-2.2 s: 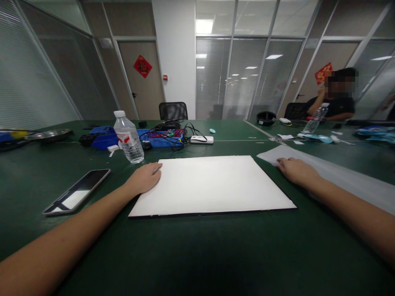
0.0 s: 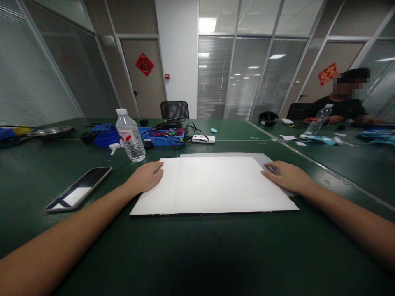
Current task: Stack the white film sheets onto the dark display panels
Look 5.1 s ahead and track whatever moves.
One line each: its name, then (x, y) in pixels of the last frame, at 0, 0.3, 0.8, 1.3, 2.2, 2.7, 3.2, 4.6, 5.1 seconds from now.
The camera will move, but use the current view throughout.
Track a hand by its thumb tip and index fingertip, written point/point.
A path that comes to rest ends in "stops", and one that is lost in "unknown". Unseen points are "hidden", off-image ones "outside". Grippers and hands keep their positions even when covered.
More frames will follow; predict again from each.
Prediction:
dark display panel: (210, 183) (210, 183) (210, 183) (210, 183) (210, 183) (210, 183) (210, 183) (210, 182) (208, 176)
translucent white film sheet: (227, 177) (219, 178) (215, 178) (211, 179) (211, 181) (211, 183) (210, 183) (211, 180) (209, 171)
right hand: (262, 171)/(265, 166) (261, 172)/(259, 167) (262, 171)/(259, 166) (260, 175)/(255, 171) (261, 177)/(255, 174) (261, 177)/(256, 174) (266, 215)/(244, 186) (262, 209)/(253, 205) (277, 192)/(261, 187)

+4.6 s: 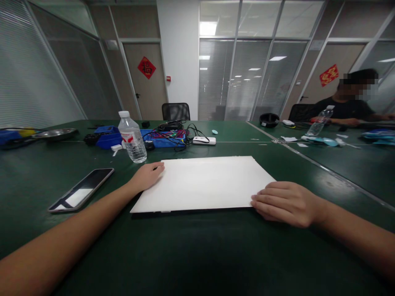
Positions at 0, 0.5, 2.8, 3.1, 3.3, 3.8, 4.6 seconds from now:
dark display panel: (211, 183) (209, 177) hidden (254, 186) (227, 185) (209, 178) (210, 180)
translucent white film sheet: (211, 182) (209, 173) hidden (346, 166) (346, 166) (335, 170) (301, 171)
left hand: (163, 167)/(165, 166) (163, 172)/(164, 162) (159, 184)/(159, 182) (162, 153)/(161, 159) (170, 164)/(173, 159) (174, 179)/(179, 167) (165, 173)/(162, 162)
right hand: (262, 211)/(253, 207) (277, 194)/(261, 189) unknown

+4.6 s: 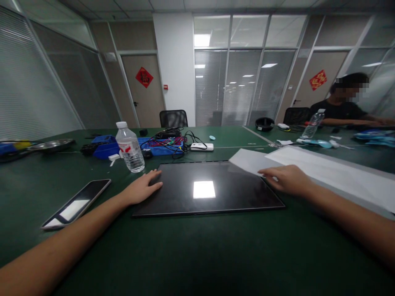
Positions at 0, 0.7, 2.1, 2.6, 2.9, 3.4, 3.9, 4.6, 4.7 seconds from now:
translucent white film sheet: (296, 176) (265, 177) (211, 189) (209, 189) stops
translucent white film sheet: (343, 175) (343, 175) (343, 175) (343, 175) (343, 175) (343, 175) (342, 176) (280, 180) (262, 181)
right hand: (268, 177)/(259, 172) (253, 198)/(242, 190) (248, 192)/(241, 186) (258, 176)/(258, 172) (257, 177)/(257, 173) (263, 171)/(262, 169) (294, 167)/(296, 166) (254, 187)/(251, 186) (248, 194)/(244, 195)

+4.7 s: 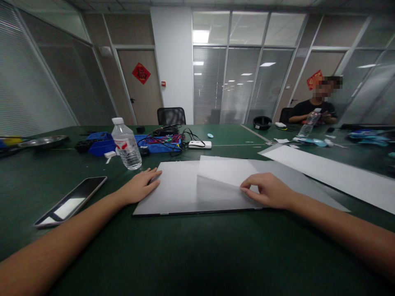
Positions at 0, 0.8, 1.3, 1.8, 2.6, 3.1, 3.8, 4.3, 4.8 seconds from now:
translucent white film sheet: (259, 178) (229, 182) (218, 184) (204, 189) (206, 186) stops
translucent white film sheet: (330, 173) (330, 173) (330, 173) (330, 173) (330, 173) (330, 173) (331, 174) (259, 175) (233, 180)
right hand: (245, 191)/(242, 191) (252, 177)/(252, 175) (252, 181)/(249, 181) (249, 195)/(236, 183) (248, 201)/(234, 187) (250, 195)/(236, 183) (283, 164)/(288, 168) (246, 185)/(243, 187) (253, 174)/(254, 178)

